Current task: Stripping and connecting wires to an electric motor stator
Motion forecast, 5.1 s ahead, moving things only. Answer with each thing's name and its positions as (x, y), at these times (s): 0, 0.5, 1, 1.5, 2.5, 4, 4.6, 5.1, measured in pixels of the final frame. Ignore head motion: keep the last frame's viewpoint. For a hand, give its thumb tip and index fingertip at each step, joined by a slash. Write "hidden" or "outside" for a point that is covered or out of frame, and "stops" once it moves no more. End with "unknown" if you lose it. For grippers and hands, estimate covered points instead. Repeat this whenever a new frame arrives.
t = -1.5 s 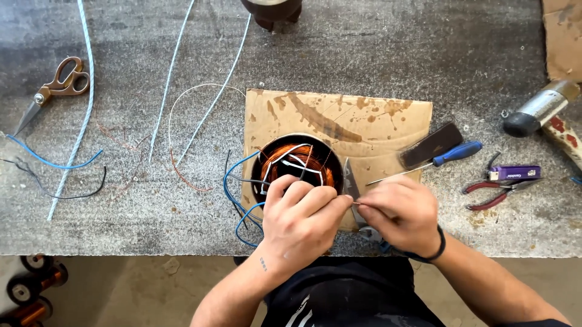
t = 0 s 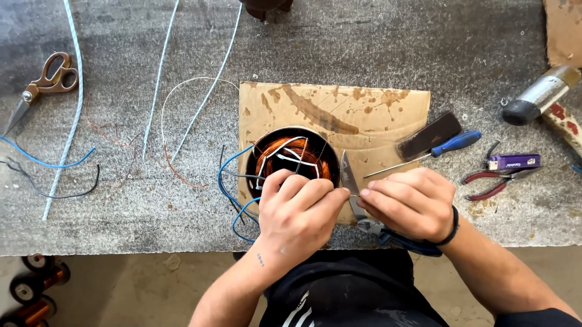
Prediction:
motor stator with copper windings: (293, 169) (293, 169) (293, 169) (293, 169) (293, 169) (277, 182) (283, 178) (278, 182)
blue lead wire: (238, 214) (235, 220) (225, 224) (236, 223) (341, 214) (312, 256) stops
black lead wire: hidden hidden hidden hidden (266, 182) (277, 226) (286, 219) (260, 233)
left hand: (340, 190)/(340, 195) (337, 192)/(342, 196) (331, 194)/(338, 196) (334, 213)/(337, 201) (316, 280)/(327, 246) (258, 239)/(262, 228) (278, 245)/(281, 219) (263, 255)/(255, 234)
right hand: (365, 197)/(363, 195) (369, 197)/(363, 207) (361, 200)/(359, 193) (360, 193)/(362, 189) (336, 166)/(330, 158) (305, 216)/(297, 211) (299, 217)/(303, 218) (299, 223)/(296, 215)

